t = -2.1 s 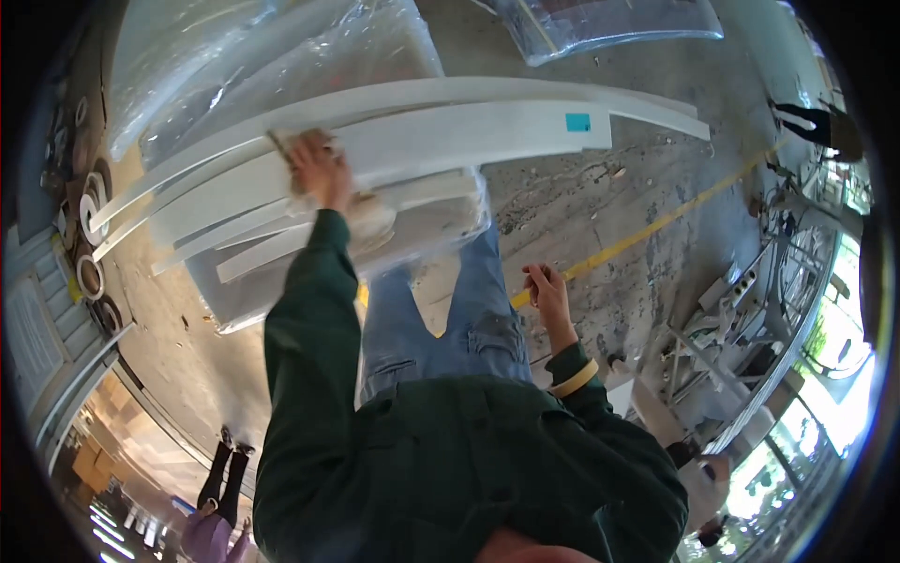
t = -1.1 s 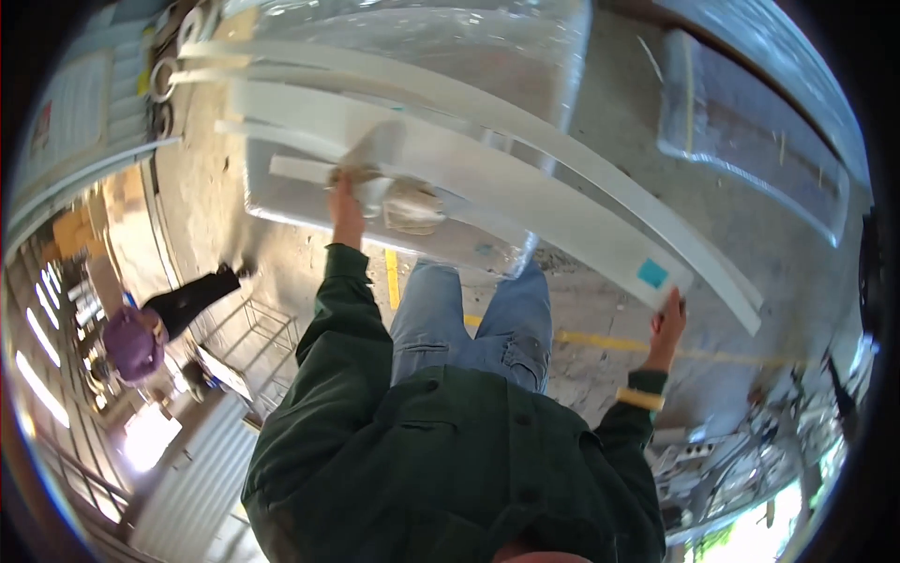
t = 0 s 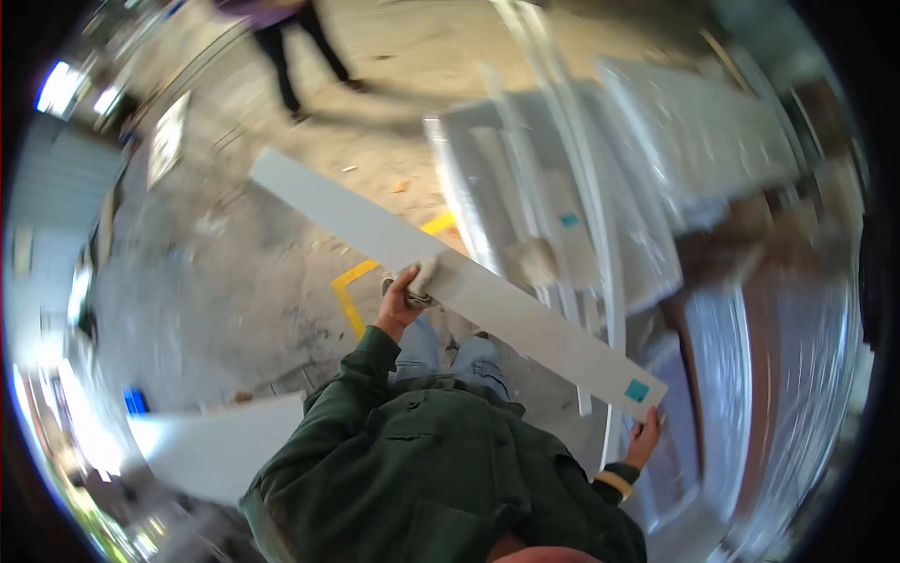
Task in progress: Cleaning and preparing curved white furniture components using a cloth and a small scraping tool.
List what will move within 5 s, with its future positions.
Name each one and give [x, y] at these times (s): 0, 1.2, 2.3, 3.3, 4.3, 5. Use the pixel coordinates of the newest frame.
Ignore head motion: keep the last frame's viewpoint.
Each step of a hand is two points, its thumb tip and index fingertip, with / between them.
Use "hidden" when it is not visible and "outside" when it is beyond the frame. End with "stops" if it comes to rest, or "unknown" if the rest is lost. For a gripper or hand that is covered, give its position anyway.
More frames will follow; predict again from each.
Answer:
wide white board with a blue sticker: [460, 286] [219, 224] [185, 215] [190, 221] stops
beige wiping cloth: [418, 286] [168, 232] [120, 222] [146, 182] [147, 182] [117, 224]
small metal scraper blade: hidden [324, 154] hidden [182, 156] [190, 151] [147, 193]
left hand: [410, 269]/[424, 262] [160, 232]/[166, 228] [122, 215]/[125, 218] [148, 191]/[146, 178] [145, 192]/[150, 183] [118, 235]/[119, 223]
right hand: [651, 407]/[647, 408] [317, 140]/[321, 144] [187, 138]/[192, 136] [182, 152]/[186, 152] [188, 153]/[190, 154] [145, 197]/[147, 198]

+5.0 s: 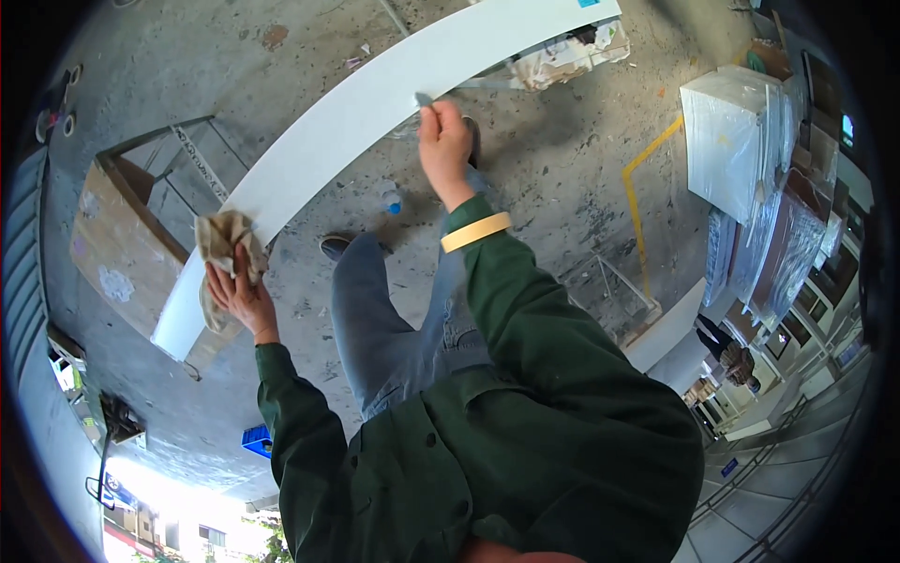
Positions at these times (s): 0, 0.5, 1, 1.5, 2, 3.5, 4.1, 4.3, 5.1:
wide white board with a blue sticker: [337, 129] [337, 129] [337, 129] [337, 129] [337, 129] [337, 129] [337, 129] [381, 131] [391, 128]
beige wiping cloth: [226, 256] [217, 246] [441, 37] [331, 114] [377, 88] [265, 221] [213, 240] [244, 191] [266, 232]
small metal scraper blade: [423, 100] [366, 159] [578, 46] [600, 45] [577, 60] [304, 144] [412, 136] [447, 136] hidden
left hand: [251, 278]/[241, 247] [251, 243]/[231, 223] [511, 64]/[499, 19] [370, 154]/[363, 113] [427, 103]/[422, 76] [306, 225]/[297, 224] [249, 230]/[229, 210] [266, 211]/[257, 191] [286, 255]/[285, 224]
right hand: [423, 113]/[429, 116] [376, 176]/[372, 170] [576, 58]/[572, 56] [601, 56]/[597, 54] [577, 72]/[573, 69] [312, 158]/[309, 154] [355, 153]/[369, 147] [418, 136]/[420, 141] [458, 159]/[432, 163]

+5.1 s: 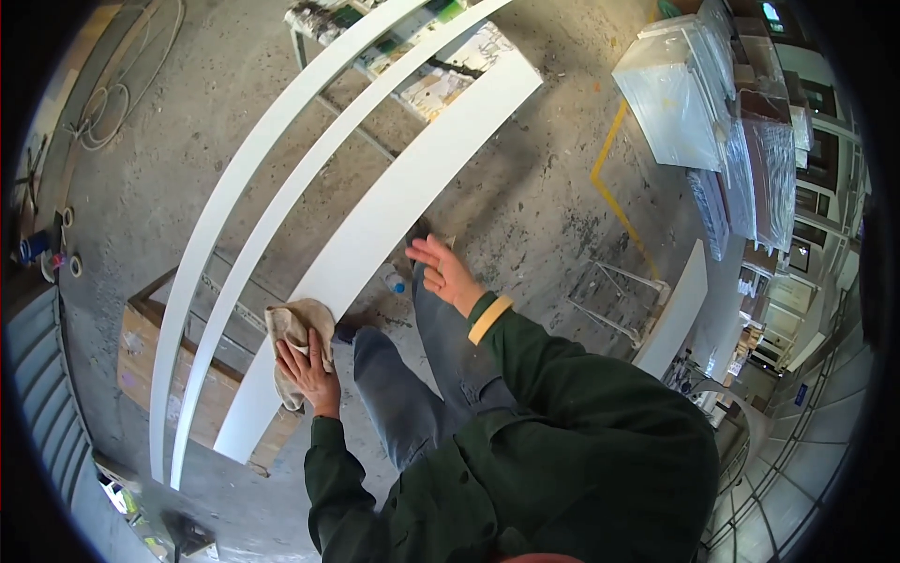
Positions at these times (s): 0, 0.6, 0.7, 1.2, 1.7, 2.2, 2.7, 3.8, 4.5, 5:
beige wiping cloth: [298, 341] [491, 99] [492, 78] [381, 177] [379, 178] [380, 178] [381, 179] [387, 172] [247, 432] [307, 479]
small metal scraper blade: hidden hidden hidden [528, 80] [535, 87] [525, 81] [514, 75] [476, 82] [309, 273] [242, 394]
left hand: [320, 355]/[312, 330] [509, 114]/[521, 98] [514, 89]/[518, 72] [396, 189]/[390, 155] [395, 193]/[388, 155] [397, 189]/[387, 157] [399, 196]/[392, 156] [402, 194]/[401, 150] [258, 439]/[254, 436] [305, 486]/[304, 482]
right hand: [432, 236]/[414, 245] [543, 216]/[523, 221] [561, 204]/[538, 207] [536, 83]/[536, 82] [538, 94]/[535, 81] [491, 151]/[481, 134] [514, 86]/[518, 80] [482, 94]/[481, 80] [322, 278]/[307, 266] [252, 394]/[238, 391]

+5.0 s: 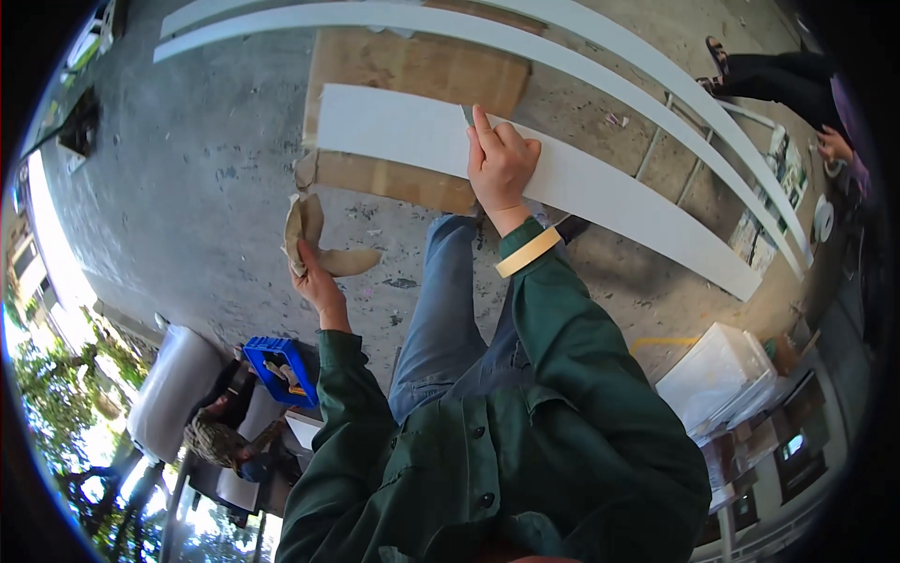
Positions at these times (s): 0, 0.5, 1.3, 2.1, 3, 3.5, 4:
beige wiping cloth: [311, 239] [309, 269] [327, 270] [377, 257] [677, 243] [542, 301] [563, 391]
small metal scraper blade: [468, 115] [328, 112] [338, 150] [564, 215] [671, 217] [706, 220] hidden
left hand: [301, 244]/[300, 237] [299, 276]/[300, 269] [317, 274]/[317, 267] [368, 261]/[363, 252] [663, 269]/[676, 246] [550, 312]/[537, 302] [566, 395]/[568, 389]
right hand: [472, 131]/[475, 109] [342, 115]/[332, 98] [354, 140]/[336, 146] [587, 208]/[567, 212] [705, 267]/[696, 264] [702, 229]/[703, 206] [668, 188]/[654, 166]

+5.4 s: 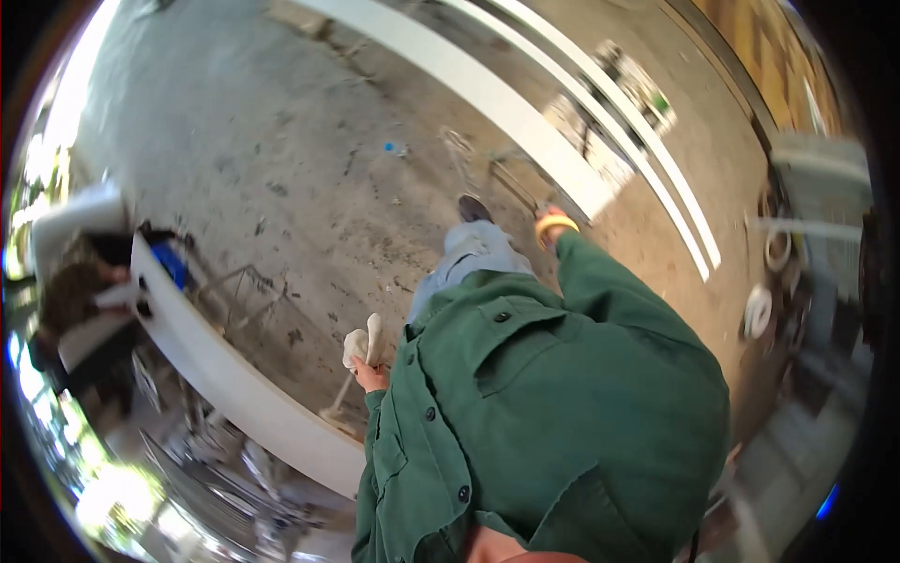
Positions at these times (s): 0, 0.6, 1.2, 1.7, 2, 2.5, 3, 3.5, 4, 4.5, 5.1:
beige wiping cloth: [363, 345] [337, 280] [386, 397] [341, 400] [300, 408] [271, 441] [273, 440] [317, 389] hidden hidden hidden
small metal scraper blade: hidden hidden hidden hidden hidden [308, 303] [311, 311] [307, 359] [306, 433] [317, 540] outside
left hand: [350, 355]/[356, 353] [319, 293]/[325, 295] [377, 410]/[386, 403] [333, 413]/[344, 408] [293, 414]/[298, 417] [270, 436]/[273, 440] [278, 434]/[278, 439] [326, 404]/[326, 405] [469, 327]/[472, 320] [513, 327]/[509, 315] [533, 283]/[535, 279]
right hand: [539, 214]/[538, 213] [549, 213]/[546, 213] [380, 183]/[378, 176] [266, 276]/[270, 275] [258, 290]/[263, 290] [304, 319]/[306, 316] [310, 325]/[310, 324] [171, 318]/[177, 331] [163, 468]/[173, 465] [312, 542]/[331, 530] outside

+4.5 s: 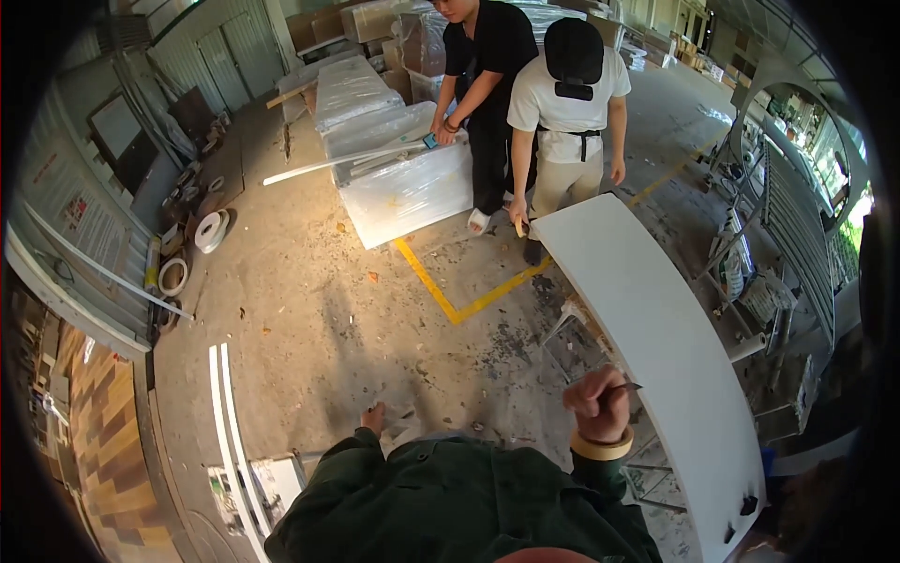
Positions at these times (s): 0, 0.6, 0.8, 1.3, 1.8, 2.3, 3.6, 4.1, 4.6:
small metal scraper blade: [624, 388] [313, 326] [253, 355] [267, 420] [421, 296] hidden hidden hidden hidden
left hand: [381, 402]/[383, 409] [354, 422]/[354, 420] [352, 433]/[352, 434] [353, 431]/[355, 436] [354, 432]/[355, 433] [355, 419]/[356, 420] [356, 421]/[356, 418] [358, 421]/[358, 425] [364, 417]/[363, 421]
right hand: [631, 392]/[596, 396] [399, 435]/[214, 456] [339, 403]/[196, 477] [345, 467]/[215, 556] [469, 259]/[388, 305] [591, 388]/[637, 361] unknown

